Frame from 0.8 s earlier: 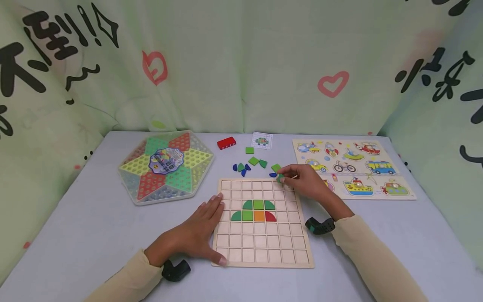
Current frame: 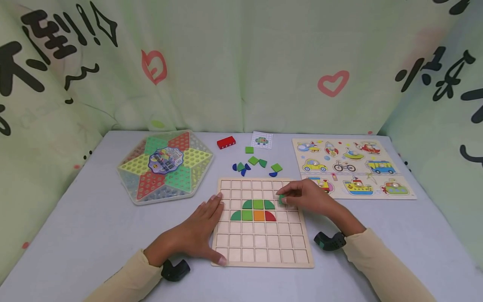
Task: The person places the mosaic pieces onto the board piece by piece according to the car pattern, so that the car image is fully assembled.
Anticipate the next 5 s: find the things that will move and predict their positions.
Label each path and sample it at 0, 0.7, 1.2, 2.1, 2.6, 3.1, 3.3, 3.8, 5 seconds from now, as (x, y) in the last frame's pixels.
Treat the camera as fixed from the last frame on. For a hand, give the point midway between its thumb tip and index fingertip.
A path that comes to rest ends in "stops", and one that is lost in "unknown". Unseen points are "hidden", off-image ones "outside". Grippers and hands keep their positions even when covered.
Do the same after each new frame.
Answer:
dark green quarter-circle tile: (281, 200) (283, 216) stops
right hand: (286, 197) (287, 211) (284, 213) (285, 210) (282, 190) (277, 177) (276, 170) (272, 163) (268, 160)

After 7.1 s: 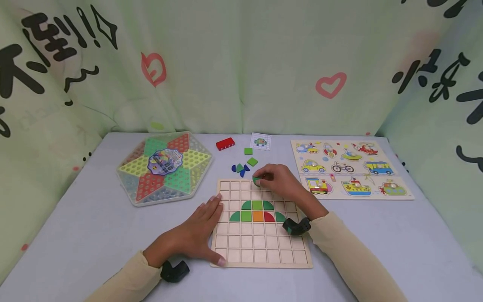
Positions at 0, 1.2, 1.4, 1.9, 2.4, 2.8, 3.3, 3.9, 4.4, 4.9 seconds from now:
dark green quarter-circle tile: (257, 180) (234, 224) stops
right hand: (261, 180) (240, 221) (239, 224) (240, 224) (240, 223) (240, 223) (240, 216) (262, 180) (279, 165) (281, 167)

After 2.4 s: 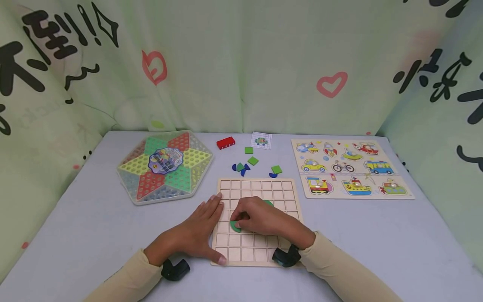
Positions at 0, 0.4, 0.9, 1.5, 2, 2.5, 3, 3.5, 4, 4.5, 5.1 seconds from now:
light green square tile: (276, 169) (276, 169) (276, 169) (276, 169) (276, 169) (275, 169) (275, 169) (275, 169) (276, 168) (270, 176) (260, 192)
right hand: (241, 222) (241, 222) (241, 215) (262, 180) (280, 164) (282, 167) (281, 168) (281, 168) (283, 165) (276, 173) (266, 189)

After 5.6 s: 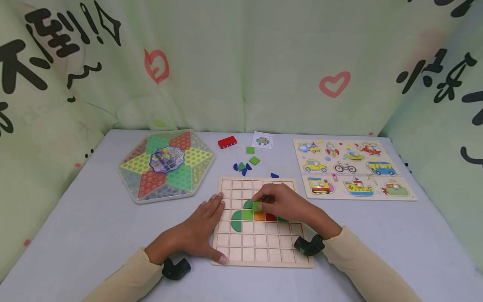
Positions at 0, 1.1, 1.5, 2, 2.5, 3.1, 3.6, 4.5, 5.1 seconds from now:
light green square tile: (257, 206) (248, 225) stops
right hand: (261, 204) (253, 220) (253, 220) (252, 224) (253, 221) (257, 190) (263, 171) (261, 156) (259, 159)

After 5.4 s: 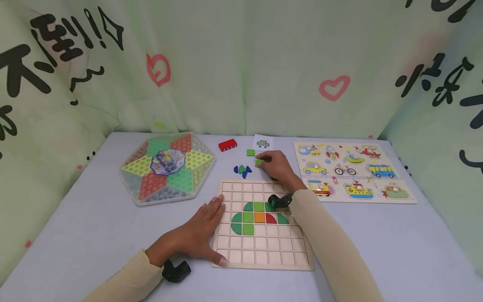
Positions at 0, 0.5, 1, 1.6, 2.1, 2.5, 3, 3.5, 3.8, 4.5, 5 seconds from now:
light green square tile: (259, 163) (262, 163) (260, 177) (259, 194) (259, 216) (261, 227) stops
right hand: (264, 161) (267, 162) (265, 175) (265, 190) (262, 210) (265, 221) (264, 224) (264, 218) (264, 201) (264, 173) (263, 159)

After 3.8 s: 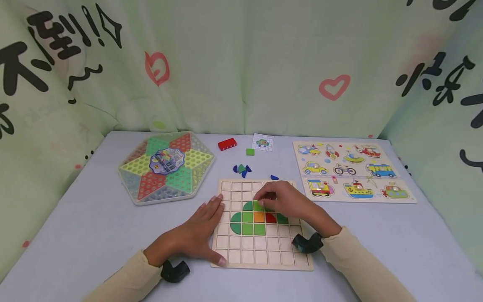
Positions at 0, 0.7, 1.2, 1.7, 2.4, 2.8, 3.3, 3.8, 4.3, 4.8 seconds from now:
light green square tile: (251, 152) (251, 152) (251, 152) (251, 152) (251, 154) (253, 155) (260, 158) (263, 162) (259, 174) (263, 199)
right hand: (263, 201) (263, 173) (263, 158) (255, 145) (257, 153) (258, 156) (265, 156) (269, 158) (264, 171) (268, 195)

